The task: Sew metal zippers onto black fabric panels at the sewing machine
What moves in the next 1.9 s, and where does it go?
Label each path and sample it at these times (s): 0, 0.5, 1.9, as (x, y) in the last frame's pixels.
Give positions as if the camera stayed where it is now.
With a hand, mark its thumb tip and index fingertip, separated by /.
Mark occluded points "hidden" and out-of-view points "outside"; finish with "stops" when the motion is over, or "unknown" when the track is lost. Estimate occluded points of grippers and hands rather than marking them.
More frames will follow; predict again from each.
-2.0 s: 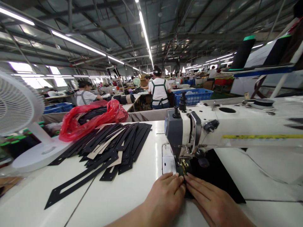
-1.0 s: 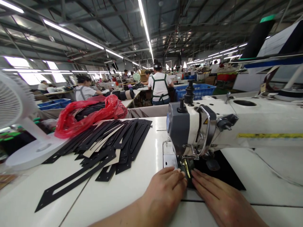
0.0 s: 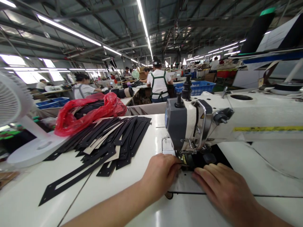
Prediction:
left hand: (178, 165)/(183, 166) (185, 175)/(187, 174) (180, 165)/(182, 168)
right hand: (199, 174)/(196, 172) (197, 174)/(187, 167) (193, 164)/(185, 163)

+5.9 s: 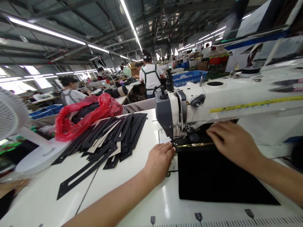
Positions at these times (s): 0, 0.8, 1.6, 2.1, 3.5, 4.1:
black fabric panel with zipper and trim: (215, 167) (211, 166) (207, 158) (209, 156) outside outside
left hand: (173, 152)/(175, 150) (174, 153)/(176, 151) (174, 150)/(174, 149) (173, 149)/(175, 149) (196, 193)/(189, 184) outside

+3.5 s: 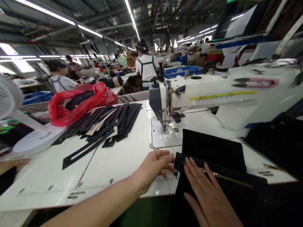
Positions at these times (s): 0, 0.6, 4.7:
black fabric panel with zipper and trim: (218, 177) (215, 191) hidden
black fabric panel with gold zipper: (282, 144) (282, 144) outside
left hand: (176, 157)/(173, 154) (182, 200)/(180, 183) unknown
right hand: (190, 191)/(183, 168) (232, 192)/(222, 176) unknown

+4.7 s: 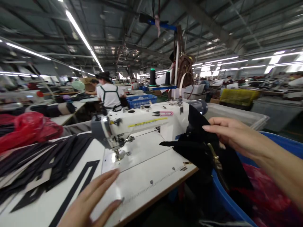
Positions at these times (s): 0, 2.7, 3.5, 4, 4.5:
black fabric panel with gold zipper: (211, 154) (138, 185) (142, 173) (136, 172) (135, 174)
right hand: (201, 128)/(209, 132) (114, 159)/(115, 164) (145, 150)/(148, 147) (123, 177)/(118, 161) (126, 169)/(120, 161)

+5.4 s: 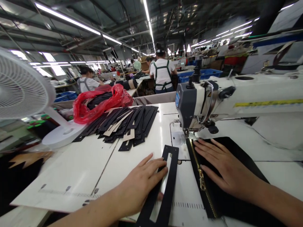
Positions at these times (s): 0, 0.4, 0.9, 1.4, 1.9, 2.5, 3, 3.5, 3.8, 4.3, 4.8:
black fabric panel with gold zipper: (225, 180) (236, 191) (236, 187) (234, 176) (233, 176) (234, 178) (229, 168) (223, 154) (223, 154) (222, 156) (222, 157)
black slotted trim strip: (162, 184) (172, 185) (198, 184) (186, 178) (181, 173) (197, 180) (198, 173) (197, 163) (197, 164) (197, 165) (198, 166)
left hand: (160, 195)/(171, 170) (169, 155)/(177, 152) (194, 163)/(197, 158) (189, 165)/(195, 158) (192, 165)/(197, 158) (195, 165)/(198, 159) (194, 154)/(194, 153) (192, 146)/(194, 144) (192, 149)/(194, 145) stops
right hand: (204, 165)/(194, 150) (205, 172)/(194, 153) (208, 177)/(193, 156) (208, 172)/(196, 154) (205, 174)/(193, 155) (212, 175)/(196, 157) (208, 165)/(193, 150) (207, 156)/(193, 141) stops

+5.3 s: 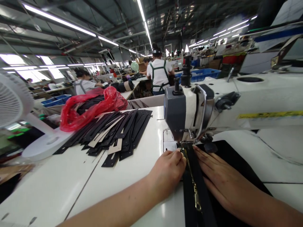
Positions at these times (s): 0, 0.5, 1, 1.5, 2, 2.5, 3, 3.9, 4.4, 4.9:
black fabric panel with gold zipper: (223, 180) (232, 186) (227, 178) (221, 163) (220, 159) (219, 161) (222, 164) (220, 160) (215, 153) (212, 149)
black slotted trim strip: (195, 186) (198, 189) (194, 180) (192, 165) (191, 160) (193, 162) (188, 160) (189, 157) (187, 153) (186, 151)
left hand: (186, 163)/(187, 162) (187, 178)/(190, 172) (185, 170)/(190, 168) (183, 158)/(183, 161) (180, 167)/(186, 159) (185, 170)/(192, 163) (180, 174)/(189, 166) (189, 170)/(190, 168) (183, 168)/(187, 163) (185, 162)/(184, 164)
right hand: (204, 174)/(190, 153) (211, 192)/(191, 169) (209, 185)/(190, 164) (204, 168)/(186, 153) (194, 162)/(189, 160) (195, 151)/(194, 156) (198, 167)/(192, 165) (205, 183)/(188, 179) (202, 175)/(186, 170) (200, 168)/(186, 165)

